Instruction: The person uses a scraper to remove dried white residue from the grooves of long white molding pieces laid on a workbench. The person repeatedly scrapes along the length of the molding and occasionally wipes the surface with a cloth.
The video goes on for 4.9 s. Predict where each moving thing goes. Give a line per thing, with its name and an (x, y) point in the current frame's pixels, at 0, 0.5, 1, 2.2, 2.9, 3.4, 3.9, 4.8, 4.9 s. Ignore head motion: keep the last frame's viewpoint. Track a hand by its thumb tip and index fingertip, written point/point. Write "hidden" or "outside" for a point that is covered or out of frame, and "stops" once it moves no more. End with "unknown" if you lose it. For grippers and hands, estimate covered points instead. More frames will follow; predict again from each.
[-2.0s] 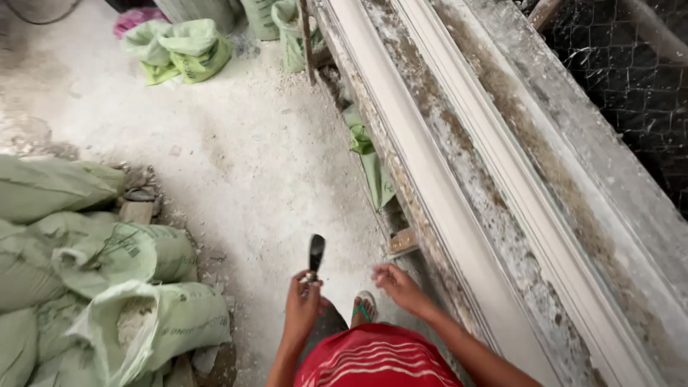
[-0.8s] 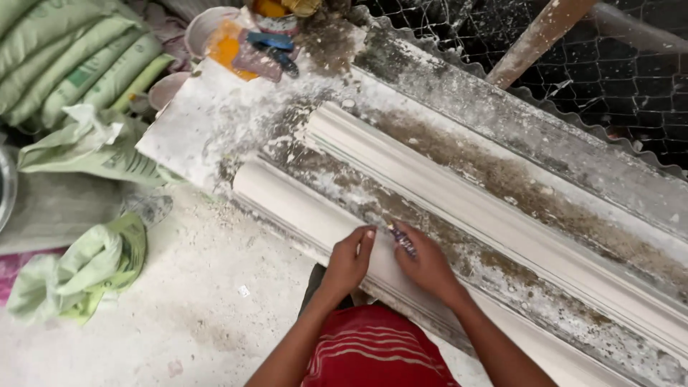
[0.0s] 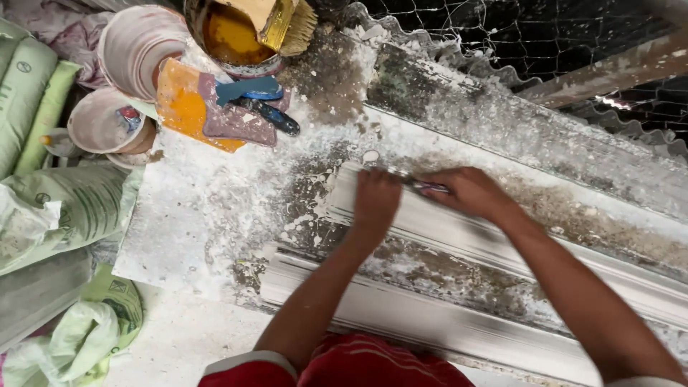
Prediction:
metal scraper with patterned handle: (411, 182) (386, 180) (348, 150) (376, 172) (528, 234) (578, 247) outside outside outside
left hand: (392, 188)/(391, 184) (365, 184)/(366, 188) (351, 164)/(356, 170) (332, 156)/(371, 158) (515, 228)/(518, 225) (567, 242)/(570, 234) outside outside outside
right hand: (424, 195)/(416, 179) (400, 196)/(395, 182) (350, 197)/(360, 157) (494, 302)/(541, 310) (503, 309)/(552, 318) (524, 312)/(558, 312) outside outside outside

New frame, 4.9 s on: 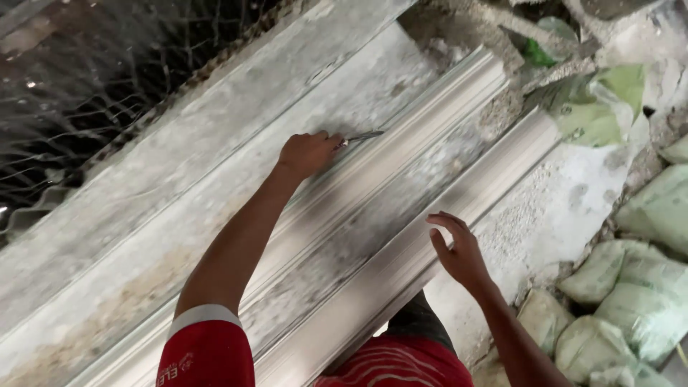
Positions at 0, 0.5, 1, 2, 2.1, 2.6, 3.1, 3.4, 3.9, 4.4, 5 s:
metal scraper with patterned handle: (349, 141) (398, 100) (406, 101) (372, 88) (358, 96) (358, 216) outside outside outside outside outside
left hand: (336, 148)/(337, 137) (384, 106)/(385, 100) (391, 108)/(403, 97) (364, 101)/(364, 92) (349, 113)/(351, 99) (370, 233)/(354, 226) outside outside outside outside outside
right hand: (431, 229)/(429, 218) (449, 188)/(445, 179) (459, 176)/(454, 168) (454, 167)/(449, 158) (460, 164)/(454, 154) (445, 161)/(438, 154) (335, 328)/(322, 322) outside outside outside outside

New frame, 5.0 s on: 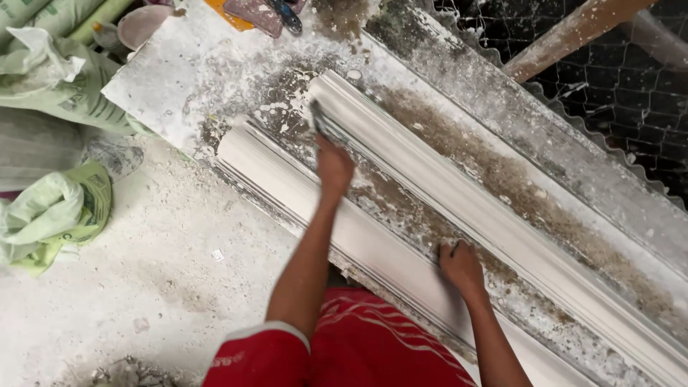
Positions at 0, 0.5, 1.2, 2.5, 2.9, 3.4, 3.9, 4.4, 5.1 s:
metal scraper with patterned handle: (319, 127) (330, 132) (287, 111) (261, 89) (309, 124) (425, 201) (354, 146) (504, 245) (556, 300)
left hand: (339, 150)/(317, 132) (351, 152)/(331, 135) (300, 130)/(284, 117) (246, 107)/(240, 78) (291, 139)/(306, 134) (403, 209)/(405, 208) (326, 155)/(341, 150) (483, 252)/(482, 250) (540, 307)/(531, 304)
right hand: (444, 244)/(458, 247) (452, 243)/(462, 242) (435, 233)/(445, 233) (380, 192)/(386, 188) (397, 255)/(404, 251) (388, 258)/(394, 253) (416, 292)/(420, 286) (487, 350)/(489, 342) outside

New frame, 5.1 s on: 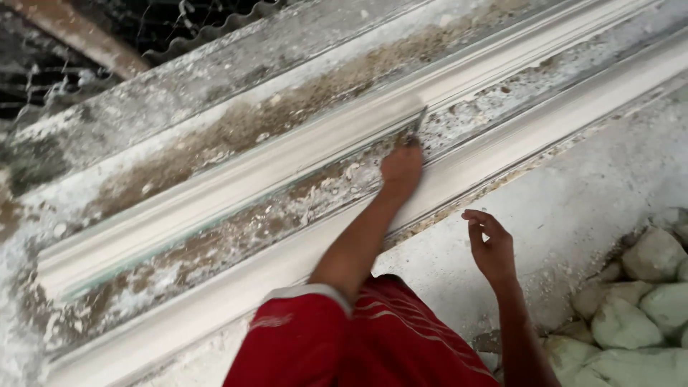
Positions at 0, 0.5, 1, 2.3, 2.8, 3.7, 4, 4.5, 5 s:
metal scraper with patterned handle: (415, 129) (340, 152) (499, 64) (548, 70) (539, 75) (492, 117) (547, 78) (583, 62) (655, 25)
left hand: (414, 148)/(411, 152) (332, 183)/(339, 165) (497, 82)/(491, 85) (542, 93)/(548, 78) (536, 93)/(537, 86) (497, 126)/(484, 121) (546, 90)/(531, 89) (571, 78)/(576, 68) (650, 45)/(652, 34)
right hand: (472, 220)/(466, 213) (522, 201)/(516, 193) (603, 143)/(594, 137) (679, 74)/(668, 71) (687, 36)/(675, 37) (677, 35)/(665, 37) (679, 45)/(668, 45) outside/(681, 60) outside

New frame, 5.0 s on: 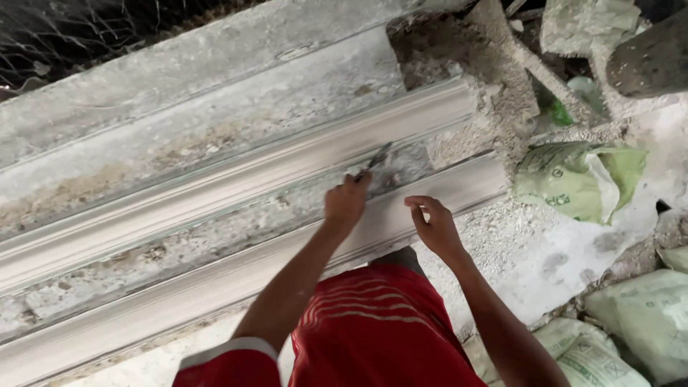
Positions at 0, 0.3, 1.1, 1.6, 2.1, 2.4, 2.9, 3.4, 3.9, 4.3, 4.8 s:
metal scraper with patterned handle: (371, 164) (419, 153) (454, 151) (457, 139) (418, 149) (459, 140) (407, 171) (420, 167) (443, 160) (436, 164) (427, 170)
left hand: (358, 189)/(367, 174) (409, 175)/(417, 161) (448, 169)/(450, 163) (452, 160)/(458, 152) (414, 166)/(419, 155) (442, 156)/(457, 136) (387, 188)/(399, 173) (418, 172)/(415, 169) (429, 172)/(433, 158) (428, 161)/(426, 165) (417, 190)/(415, 169)
right hand: (415, 205)/(410, 198) (465, 186)/(458, 179) (492, 179)/(484, 175) (499, 190)/(492, 185) (496, 184)/(489, 179) (506, 173)/(497, 167) (506, 178)/(499, 173) (497, 178)/(490, 173) (496, 179)/(488, 173) (504, 178)/(496, 173) (487, 180)/(478, 174)

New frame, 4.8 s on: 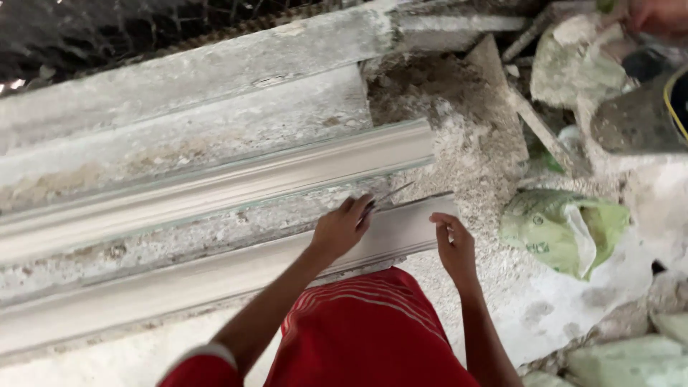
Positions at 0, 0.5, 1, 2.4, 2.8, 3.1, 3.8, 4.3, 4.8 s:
metal scraper with patterned handle: (382, 199) (268, 296) outside outside outside outside outside outside outside
left hand: (368, 216)/(370, 195) (279, 321)/(266, 300) outside outside outside outside outside outside outside
right hand: (441, 223)/(435, 215) (362, 253)/(357, 248) (198, 354)/(197, 348) outside outside outside outside outside outside

